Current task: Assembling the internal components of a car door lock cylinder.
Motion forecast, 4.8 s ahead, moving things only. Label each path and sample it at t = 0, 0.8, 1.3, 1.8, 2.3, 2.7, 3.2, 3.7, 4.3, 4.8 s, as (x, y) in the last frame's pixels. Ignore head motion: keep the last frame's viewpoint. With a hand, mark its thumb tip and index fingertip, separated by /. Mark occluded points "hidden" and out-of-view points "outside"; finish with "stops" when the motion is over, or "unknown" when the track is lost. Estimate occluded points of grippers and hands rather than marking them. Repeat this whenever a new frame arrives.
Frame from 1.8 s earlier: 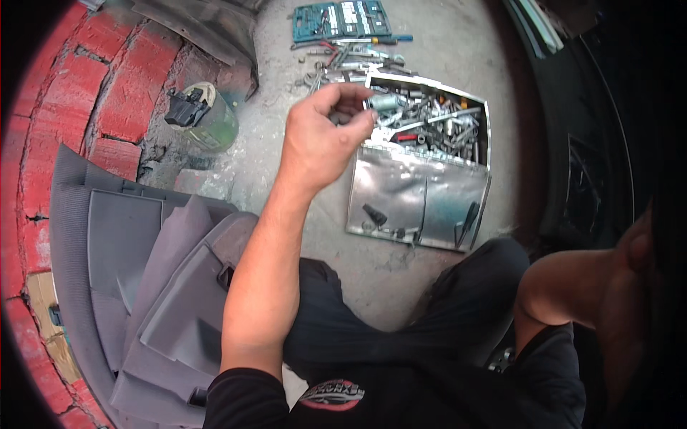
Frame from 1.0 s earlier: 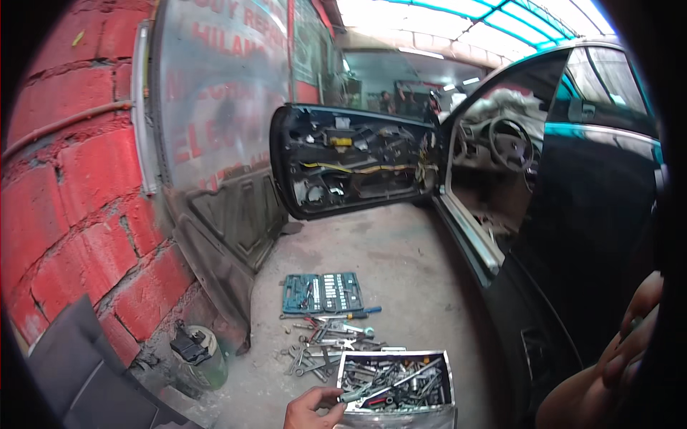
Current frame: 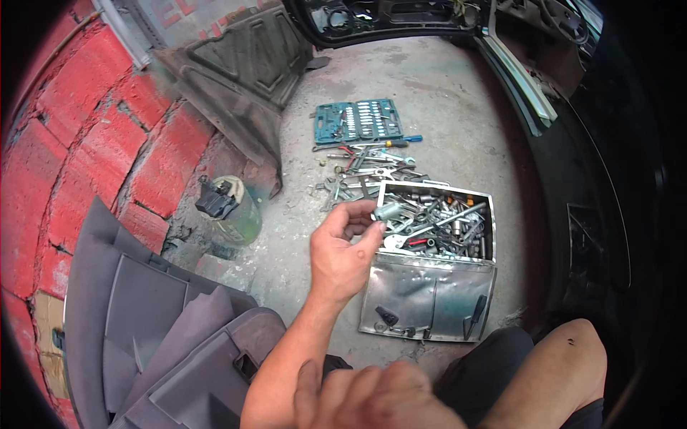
silver lock cylinder core: (385, 212) (423, 240) (442, 250) (452, 262) (448, 258) (441, 253) (436, 251) (441, 254) (437, 253) (437, 250)
dark grey metal lock housing: hidden (455, 230) (461, 239) (462, 252) (462, 254) (462, 253) (468, 258) (466, 266) stops
left hand: (383, 222)/(373, 203) (415, 255)/(409, 236) (434, 264)/(435, 247) (441, 276)/(438, 257) (438, 270)/(432, 252) (430, 263)/(425, 247) (424, 267)/(421, 242) (425, 269)/(429, 250) (426, 267)/(425, 247) (423, 262)/(417, 244)
right hand: (344, 405)/(341, 371) (466, 220)/(453, 210) (466, 227)/(452, 223) (464, 234)/(452, 238) (467, 235)/(451, 238) (464, 237)/(453, 240) (455, 252)/(452, 245) stops

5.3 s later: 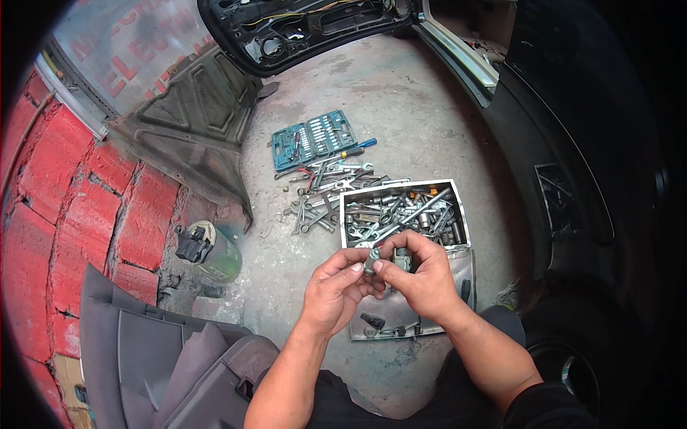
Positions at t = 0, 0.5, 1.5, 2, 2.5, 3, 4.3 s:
dark grey metal lock housing: (403, 261) (405, 261) (413, 250) (415, 247) (415, 248) (413, 248) (404, 261)
left hand: (357, 265)/(369, 253) (362, 264)/(374, 251) (359, 266)/(356, 249) (371, 272)/(367, 255) (373, 273)/(368, 256) (375, 276)/(368, 258) (357, 270)/(352, 250)
right hand: (375, 266)/(380, 257) (375, 264)/(382, 248) (415, 234)/(402, 237) (419, 231)/(406, 234) (418, 231)/(403, 234) (416, 233)/(403, 236) (405, 238)/(391, 238)

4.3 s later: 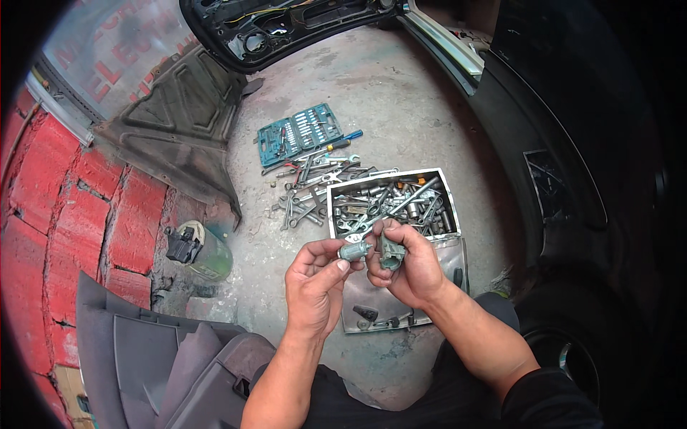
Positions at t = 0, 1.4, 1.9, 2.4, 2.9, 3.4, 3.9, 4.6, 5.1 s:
silver lock cylinder core: (353, 251) (365, 256) (358, 254) (359, 254) (353, 253) (366, 259) (365, 256) (376, 259) (371, 260)
dark grey metal lock housing: (391, 252) (391, 242) (383, 239) (388, 240) (385, 242) (394, 242) (383, 241) (385, 243) (379, 249)
left hand: (343, 263)/(337, 243) (358, 274)/(351, 258) (349, 267)/(337, 247) (350, 267)/(337, 247) (345, 266)/(334, 244) (358, 274)/(345, 259) (358, 271)/(343, 258) (376, 272)/(361, 265) (376, 269)/(361, 262)

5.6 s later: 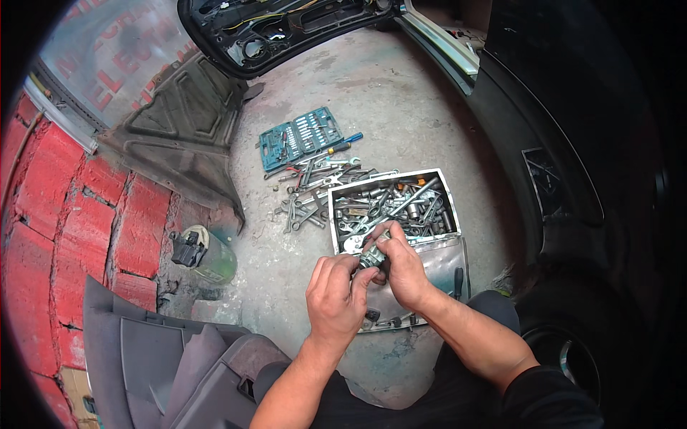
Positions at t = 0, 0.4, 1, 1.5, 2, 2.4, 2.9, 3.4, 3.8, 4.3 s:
silver lock cylinder core: (367, 261) (366, 261) (367, 260) (364, 254) (368, 257) (372, 257) (373, 258) (391, 238) (410, 223) (413, 215)
dark grey metal lock housing: (375, 253) (374, 253) (374, 256) (371, 248) (372, 251) (377, 247) (377, 250) (394, 231) (414, 218) (419, 212)
left hand: (372, 268)/(357, 263) (370, 269)/(357, 260) (366, 270)/(360, 258) (364, 265)/(357, 263) (367, 266)/(359, 253) (371, 269)/(362, 264) (375, 267)/(380, 281) (358, 253)/(355, 267) (363, 311)/(353, 311) (401, 319)/(397, 318)
right hand: (381, 240)/(372, 238) (379, 239)/(372, 236) (376, 238)/(370, 238) (379, 232)/(372, 230) (373, 233)/(364, 240) (377, 220)/(368, 231) (379, 223)/(368, 228) (394, 207)/(388, 213) (414, 196)/(405, 207) (422, 191)/(411, 200)

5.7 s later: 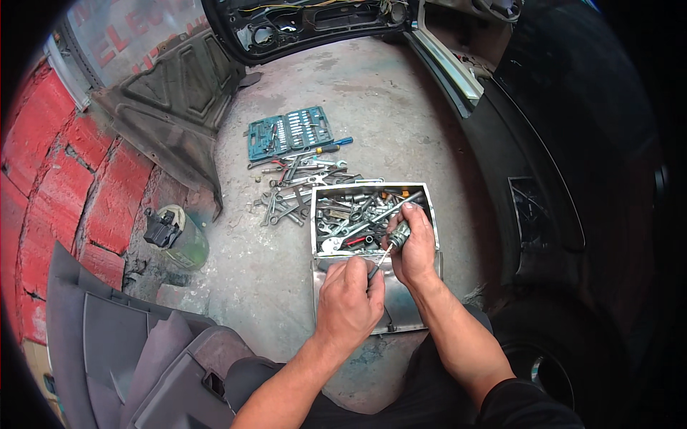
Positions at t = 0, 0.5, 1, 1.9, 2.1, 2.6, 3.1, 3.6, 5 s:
silver lock cylinder core: (395, 241) (379, 254) (391, 257) (383, 258) (385, 259) (383, 260) (364, 249) (367, 252) (359, 248)
dark grey metal lock housing: (400, 233) (384, 245) (397, 246) (388, 249) (390, 250) (389, 250) (376, 233) (376, 232) (370, 228)
black-headed car key: (377, 267) (369, 269) (376, 272) (374, 273) (370, 274) (368, 276) (353, 266) (358, 264) (350, 265)
left hand: (380, 275)/(369, 271) (376, 270)/(366, 267) (384, 272)/(379, 275) (379, 275)/(371, 277) (379, 273)/(373, 276) (377, 274)/(372, 279) (357, 266)/(355, 262) (368, 269)/(362, 257) (357, 263)/(350, 259)
right hand: (408, 204)/(400, 215) (392, 215)/(385, 228) (407, 209)/(395, 228) (396, 216)/(386, 231) (398, 214)/(390, 230) (397, 216)/(387, 231) (369, 240)/(363, 218) (370, 240)/(366, 220) (365, 237)/(359, 216)

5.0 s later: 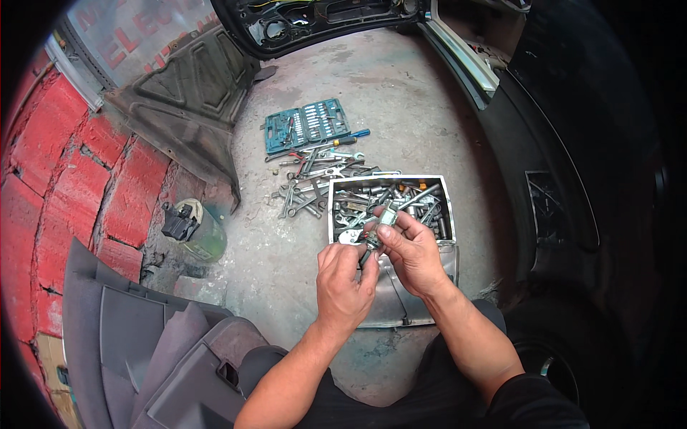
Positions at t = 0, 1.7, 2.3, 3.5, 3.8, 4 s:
silver lock cylinder core: (374, 241) (356, 240) hidden hidden hidden hidden
dark grey metal lock housing: (384, 222) (360, 257) (368, 268) stops
left hand: (372, 257)/(365, 253) (352, 242)/(351, 235) (354, 270)/(359, 253) (364, 262)/(358, 255) (355, 256)/(353, 263) (357, 255)/(353, 272)
right hand: (379, 231)/(374, 209) (358, 278)/(352, 235) (353, 282)/(353, 264) (377, 257)/(372, 240) stops

